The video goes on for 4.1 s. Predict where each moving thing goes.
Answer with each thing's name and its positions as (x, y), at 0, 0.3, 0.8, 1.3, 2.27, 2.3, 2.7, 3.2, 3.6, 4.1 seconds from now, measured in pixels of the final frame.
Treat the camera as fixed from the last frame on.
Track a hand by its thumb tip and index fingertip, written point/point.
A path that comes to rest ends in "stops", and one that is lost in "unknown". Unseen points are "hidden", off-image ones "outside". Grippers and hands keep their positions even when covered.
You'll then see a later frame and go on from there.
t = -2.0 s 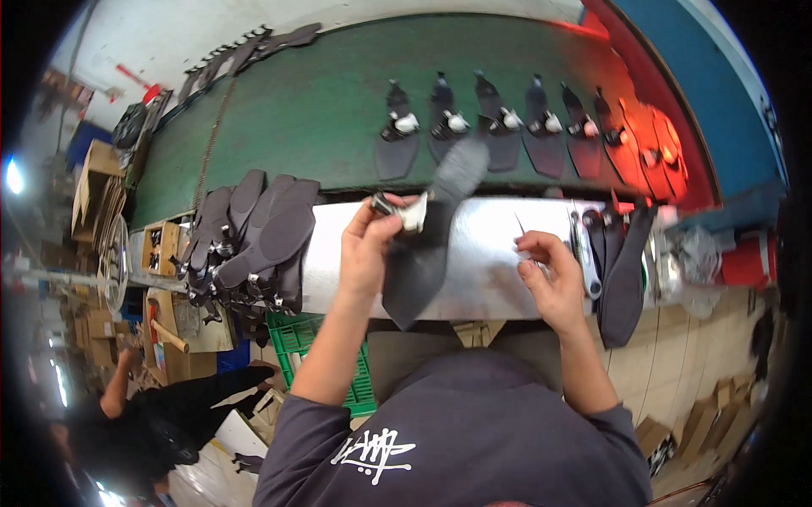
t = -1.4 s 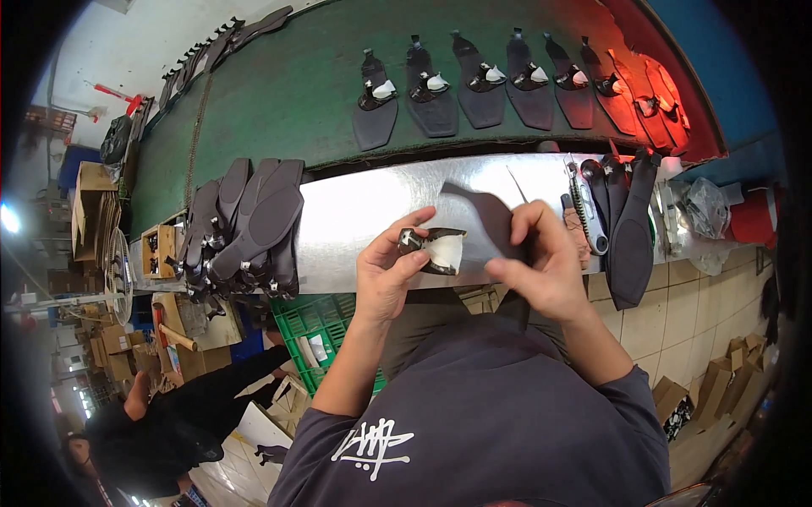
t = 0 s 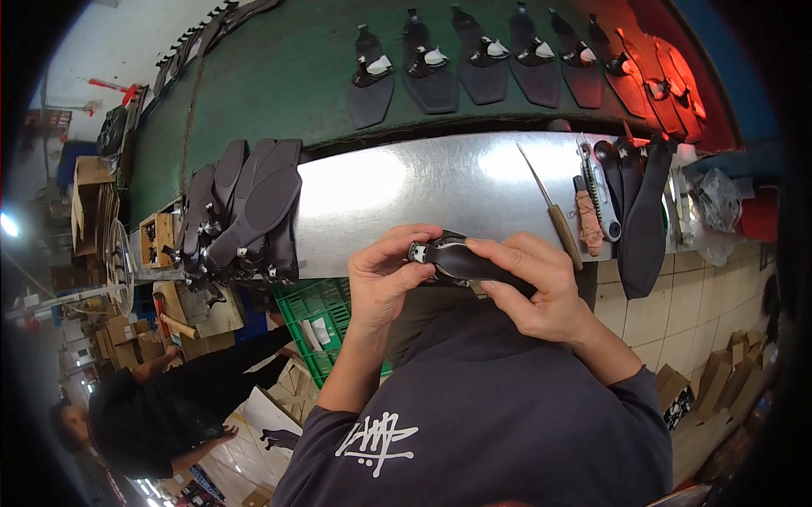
dark shoe sole: (488, 266) (487, 276) (484, 280) (481, 259) (472, 259) (472, 258) (474, 276) (464, 282) (460, 284) (398, 184)
glossy black shoe heel: (429, 252) (435, 262) (443, 266) (447, 251) (437, 249) (437, 250) (423, 270) (428, 279) (428, 277) (351, 252)
left hand: (429, 272)/(425, 237) (427, 281)/(428, 247) (425, 285)/(439, 258) (430, 261)/(442, 225) (422, 258)/(436, 221) (422, 257)/(436, 220) (421, 252)/(439, 236) (440, 264)/(448, 257) (448, 260)/(449, 261) (342, 233)/(352, 222)
right hand: (491, 285)/(477, 243) (495, 288)/(477, 248) (488, 289)/(471, 249) (484, 272)/(475, 259) (469, 287)/(470, 275) (468, 289)/(469, 277) (471, 280)/(476, 262) (467, 281)/(477, 268) (467, 273)/(470, 260) (551, 190)/(555, 161)

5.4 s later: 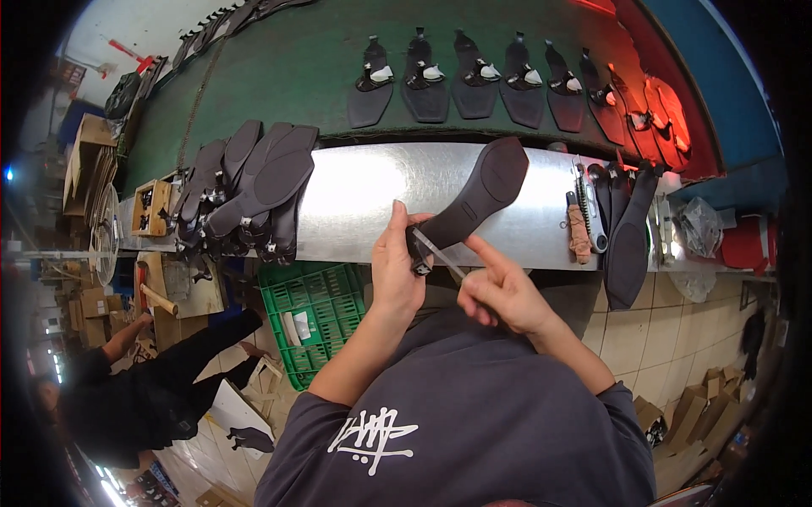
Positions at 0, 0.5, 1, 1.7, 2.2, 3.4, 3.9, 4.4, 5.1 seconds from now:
dark shoe sole: (476, 203) (492, 200) (496, 201) (432, 170) (436, 164) (423, 166) (380, 183) (352, 162) (231, 160)
glossy black shoe heel: (420, 253) (414, 246) (414, 232) (424, 235) (429, 237) (471, 227) (481, 227) (442, 236) (183, 219)
wooden-handled awl: (462, 276) (484, 268) (462, 258) (472, 240) (463, 253) (526, 208) (507, 249) (517, 271) (521, 209)
left hand: (394, 208)/(428, 222) (363, 206)/(423, 229) (350, 192)/(418, 217) (379, 171)/(432, 195) (392, 172)/(437, 195) (453, 208)/(458, 181) (465, 235)/(446, 178) (423, 225)/(420, 182) (170, 193)/(157, 190)
right hand: (471, 276)/(462, 239) (481, 264)/(459, 250) (465, 269)/(462, 257) (472, 250)/(476, 249) (461, 263)/(466, 261) (505, 234)/(498, 194) (494, 248)/(487, 196) (499, 222)/(479, 193) (520, 195)/(504, 184)

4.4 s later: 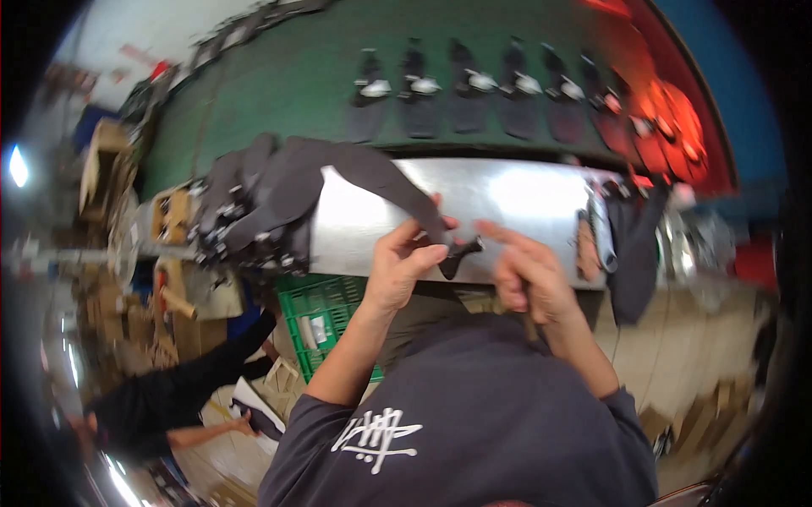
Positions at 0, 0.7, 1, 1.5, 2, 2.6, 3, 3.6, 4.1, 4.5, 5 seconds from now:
dark shoe sole: (374, 175) (258, 165) stops
glossy black shoe heel: (457, 256) (210, 226) hidden hidden hidden hidden hidden hidden hidden hidden hidden
wooden-handled awl: (523, 298) (537, 234) (568, 212) (575, 229) (583, 232) stops
dark shoe sole: (367, 105) (367, 105) (367, 105) (377, 91) (482, 176) (509, 267) (505, 274) (505, 272) (502, 275) (506, 279) (505, 285)
glossy black shoe heel: (370, 91) (370, 91) (370, 91) (381, 101) (449, 174) (455, 257) (455, 249) (455, 250) (457, 252) (463, 255) (465, 262)
left hand: (439, 245)/(438, 202) (197, 202)/(184, 197) (341, 118)/(322, 103) (382, 108)/(371, 104) (442, 193)/(437, 172) (446, 261)/(448, 230) (449, 265)/(452, 231) (451, 266)/(452, 231) (452, 270)/(454, 235) (454, 274)/(459, 237) (444, 281)/(458, 251)
right hand: (511, 246)/(495, 214) (535, 217)/(521, 205) (567, 220)/(565, 201) (577, 226)/(575, 201) (566, 230)/(557, 204) (508, 299)/(516, 240) (508, 297)/(508, 253) (508, 294)/(508, 253) (509, 295)/(509, 255) (508, 295)/(506, 255) (504, 299)/(503, 262)

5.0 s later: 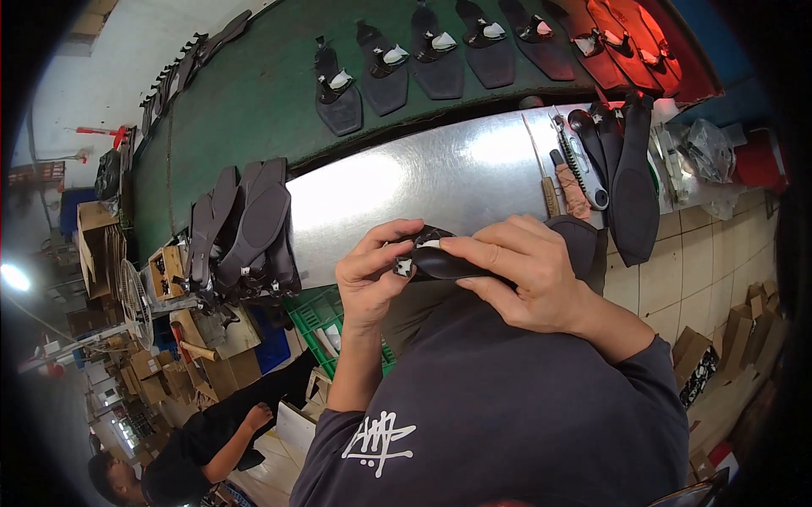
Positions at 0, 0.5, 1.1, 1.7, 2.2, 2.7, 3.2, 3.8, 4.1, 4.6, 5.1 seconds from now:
wooden-handled awl: (546, 180) (546, 180) (546, 180) (546, 180) (546, 180) (546, 180) (546, 180) (546, 180) (546, 180) (524, 185) (457, 268)
dark shoe sole: (472, 262) (474, 264) (478, 249) (469, 247) (471, 250) (475, 253) (474, 262) (485, 262) (428, 159) (416, 182) (435, 163)
glossy black shoe heel: (417, 253) (423, 257) (430, 243) (424, 242) (424, 238) (414, 250) (428, 270) (427, 273) (362, 253) (387, 251) (411, 253)
left hand: (409, 275)/(408, 243) (409, 284)/(420, 248) (414, 252)/(427, 215) (421, 254)/(426, 215) (423, 247)/(428, 209) (398, 237)/(409, 198) (423, 247)/(446, 236) (442, 258)/(446, 253) (352, 229)/(360, 216) (378, 227)/(393, 215) (395, 213)/(412, 213)
right hand: (473, 279)/(454, 244) (470, 281)/(452, 248) (468, 258)/(456, 243) (467, 271)/(451, 257) (456, 275)/(454, 259) (463, 269)/(452, 247) (464, 262)/(477, 257) (466, 267)/(470, 253) (507, 183)/(511, 155) (530, 189)/(515, 154) (464, 271)/(443, 220)

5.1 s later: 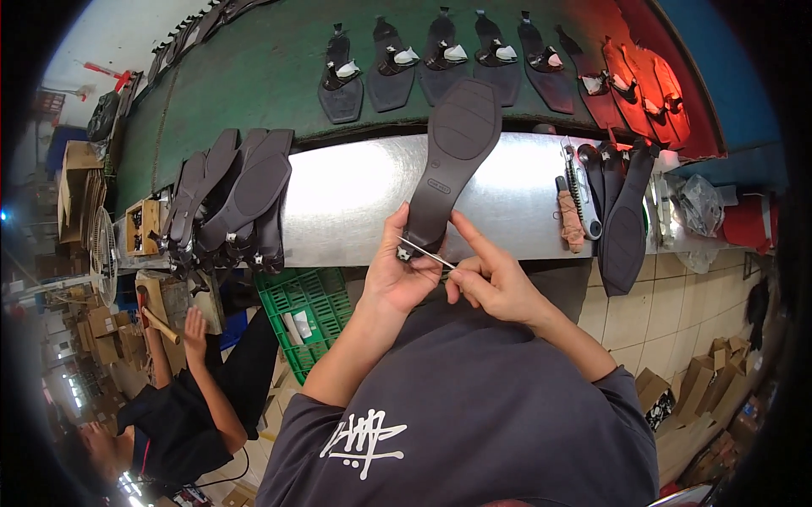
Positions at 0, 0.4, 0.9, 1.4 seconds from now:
wooden-handled awl: (457, 270) (472, 247) (465, 262) (449, 256)
dark shoe sole: (450, 165) (464, 170) (497, 186) (498, 195)
left hand: (400, 206)/(417, 209) (412, 210)/(426, 220) (360, 205)/(413, 220) (330, 206)/(403, 223)
right hand: (462, 274)/(448, 221) (470, 250)/(454, 221) (457, 250)/(437, 232) (451, 262)/(445, 253)

